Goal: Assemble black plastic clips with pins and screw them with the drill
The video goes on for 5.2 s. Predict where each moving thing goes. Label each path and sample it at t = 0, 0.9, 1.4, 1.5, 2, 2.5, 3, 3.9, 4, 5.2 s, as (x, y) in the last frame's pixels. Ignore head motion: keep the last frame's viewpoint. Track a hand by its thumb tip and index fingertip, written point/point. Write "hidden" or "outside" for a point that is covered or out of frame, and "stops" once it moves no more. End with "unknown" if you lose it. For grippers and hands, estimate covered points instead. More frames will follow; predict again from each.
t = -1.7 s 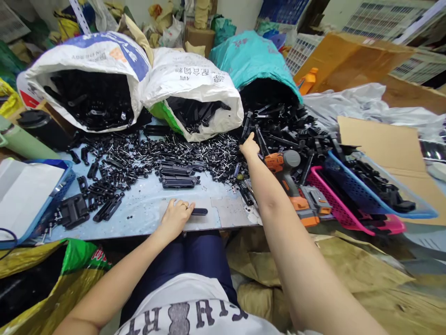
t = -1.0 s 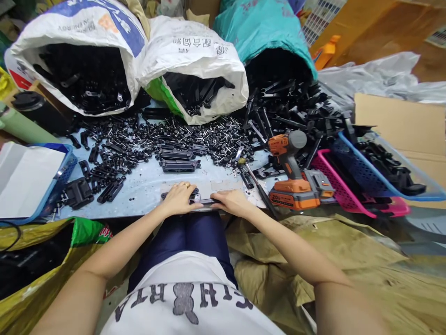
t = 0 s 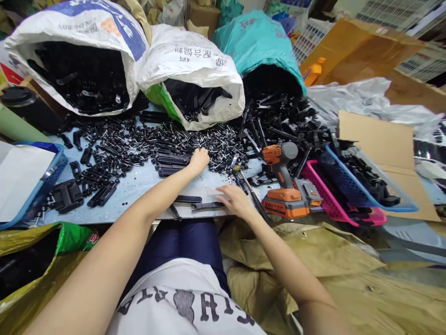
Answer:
black plastic clip body: (185, 198) (185, 198) (182, 198) (183, 197) (184, 198) (184, 200) (197, 224) (179, 180) (175, 177) (173, 182)
long black plastic arm: (210, 206) (204, 207) (204, 207) (204, 207) (204, 207) (203, 204) (204, 232) hidden hidden hidden
black plastic clip body: (153, 117) (153, 117) (153, 117) (153, 117) (153, 117) (153, 117) (153, 117) (151, 113) (149, 115) (197, 162)
left hand: (206, 159)/(208, 161) (162, 195)/(167, 191) (162, 196)/(167, 194) (164, 198)/(169, 197) (166, 205)/(171, 197) (198, 212)/(196, 199) (190, 219)/(183, 216) (181, 184)/(179, 168) (171, 184)/(166, 166) (109, 199)/(100, 200)
right hand: (217, 196)/(216, 189) (203, 193)/(206, 189) (200, 200)/(196, 199) (200, 201)/(195, 199) (202, 206)/(197, 196) (203, 210)/(198, 198) (213, 233)/(219, 221) (160, 126)/(160, 120) (154, 122)/(156, 113) (198, 165)/(199, 156)

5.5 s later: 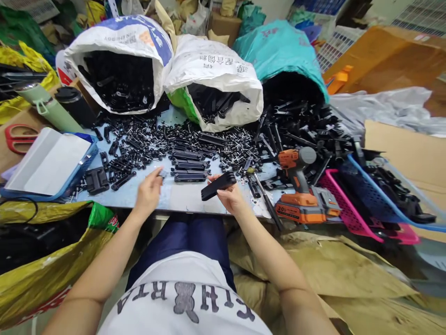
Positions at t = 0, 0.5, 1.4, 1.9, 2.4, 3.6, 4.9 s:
black plastic clip body: (218, 186) (209, 191) (198, 193) (196, 194) (188, 192) (189, 193) (197, 193)
short black plastic link: (160, 174) (195, 183) (187, 191) hidden hidden hidden (187, 205)
long black plastic arm: hidden hidden hidden hidden (246, 143) (212, 200) (225, 201)
left hand: (163, 182)/(161, 172) (194, 187)/(196, 181) (189, 194)/(189, 180) (193, 195)/(200, 191) (188, 195)/(193, 190) (213, 203)/(211, 191) (213, 179)/(213, 180)
right hand: (216, 191)/(218, 178) (211, 196)/(208, 185) (209, 180)/(205, 171) (254, 133)/(251, 133) (252, 141)/(252, 143) (214, 205)/(217, 201) (211, 198)/(205, 195)

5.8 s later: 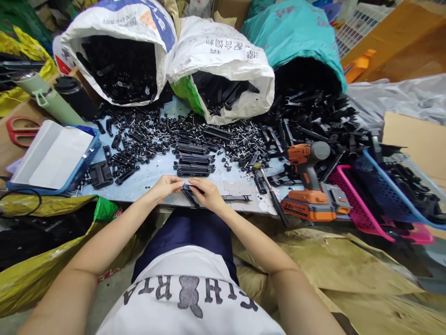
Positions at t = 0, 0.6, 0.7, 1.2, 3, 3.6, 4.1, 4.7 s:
black plastic clip body: (193, 187) (191, 188) (191, 188) (189, 192) (210, 206) (181, 170) stops
long black plastic arm: (231, 198) (231, 198) (231, 198) (231, 198) (223, 212) hidden hidden hidden
black plastic clip body: (217, 133) (217, 133) (217, 133) (217, 133) (217, 133) (217, 133) (212, 128) (205, 184)
short black plastic link: hidden hidden hidden hidden hidden hidden (131, 170) (155, 173)
left hand: (187, 184)/(184, 187) (183, 184)/(186, 184) (184, 185)/(186, 183) (193, 196)/(188, 201) (216, 220)/(216, 193) (181, 164)/(181, 152) (128, 154)/(114, 153) (179, 176)/(176, 168)
right hand: (192, 189)/(186, 183) (189, 191)/(182, 182) (190, 191)/(182, 181) (188, 192)/(181, 184) (205, 179)/(201, 169) (195, 137)/(197, 126) (213, 134)/(215, 125) (212, 188)/(213, 177)

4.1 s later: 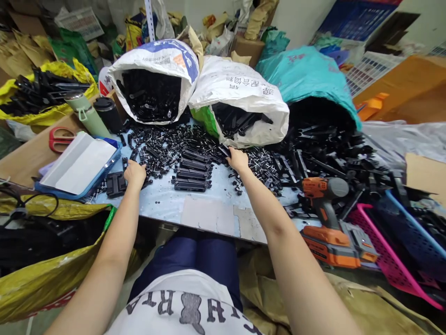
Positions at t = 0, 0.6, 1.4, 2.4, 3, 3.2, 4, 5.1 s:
black plastic clip body: (226, 151) (217, 207) (222, 209) (208, 210) (205, 211) (204, 212) (202, 213) (209, 212)
short black plastic link: (145, 182) (167, 189) (210, 201) (197, 231) hidden hidden hidden (198, 223)
long black plastic arm: hidden hidden hidden (304, 165) (237, 214) (225, 228) (225, 221) (228, 224)
left hand: (145, 167)/(132, 164) (190, 194)/(189, 186) (210, 205)/(213, 194) (207, 213)/(212, 203) (221, 218)/(223, 210) (219, 218)/(221, 213) (221, 226)/(222, 212) (188, 205)/(193, 209)
right hand: (226, 157)/(229, 149) (223, 212)/(225, 200) (217, 204)/(212, 191) (284, 162)/(288, 156) (234, 225)/(232, 217) (230, 235)/(233, 230) (227, 226)/(231, 223) (229, 218)/(224, 214)

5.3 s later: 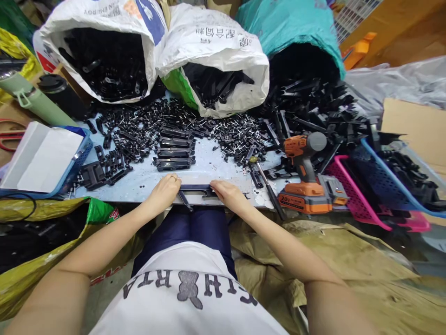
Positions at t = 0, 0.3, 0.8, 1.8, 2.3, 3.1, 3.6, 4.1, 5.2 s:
orange and grey cordless drill: (305, 171) (305, 171) (305, 171) (305, 171) (305, 171) (280, 150) (184, 108) (180, 115) (162, 146)
black plastic clip body: (174, 167) (174, 167) (174, 167) (174, 167) (166, 173) (168, 180) hidden hidden hidden
black plastic clip body: (194, 187) (187, 188) (186, 190) (205, 247) (168, 180) (170, 189) hidden hidden hidden
long black plastic arm: (213, 195) (213, 195) (213, 195) (224, 257) hidden hidden hidden hidden hidden
left hand: (174, 186)/(179, 188) (184, 195)/(177, 190) (189, 196)/(183, 201) (186, 233)/(206, 230) (183, 160)/(177, 148) (201, 161)/(189, 145) (203, 164)/(195, 148) (203, 163)/(195, 147) (197, 188)/(188, 165)
right hand: (213, 189)/(208, 185) (183, 196)/(176, 185) (182, 189)/(177, 182) unknown

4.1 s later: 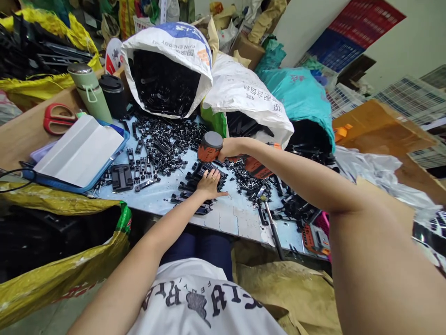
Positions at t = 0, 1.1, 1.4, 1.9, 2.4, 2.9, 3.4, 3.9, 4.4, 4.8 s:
orange and grey cordless drill: (233, 154) (220, 181) (217, 192) (260, 177) (265, 167) (264, 177) (264, 190) (263, 202) (301, 214) (321, 220)
black plastic clip body: hidden hidden hidden hidden hidden hidden hidden hidden (189, 201) (200, 196)
left hand: (228, 192)/(220, 174) (222, 215)/(214, 190) (222, 215)/(214, 190) (218, 194)/(215, 178) (213, 179)/(214, 170) (215, 185)/(215, 174) (213, 216)/(211, 191) (207, 215)/(208, 194) (208, 217)/(210, 194) (189, 205)/(185, 199)
right hand: (220, 162)/(222, 162) (207, 191)/(210, 186) (205, 200)/(206, 194) (236, 181)/(235, 178) (247, 173)/(248, 172) (247, 184)/(248, 183) (245, 196)/(247, 192) (243, 207)/(242, 201) unknown

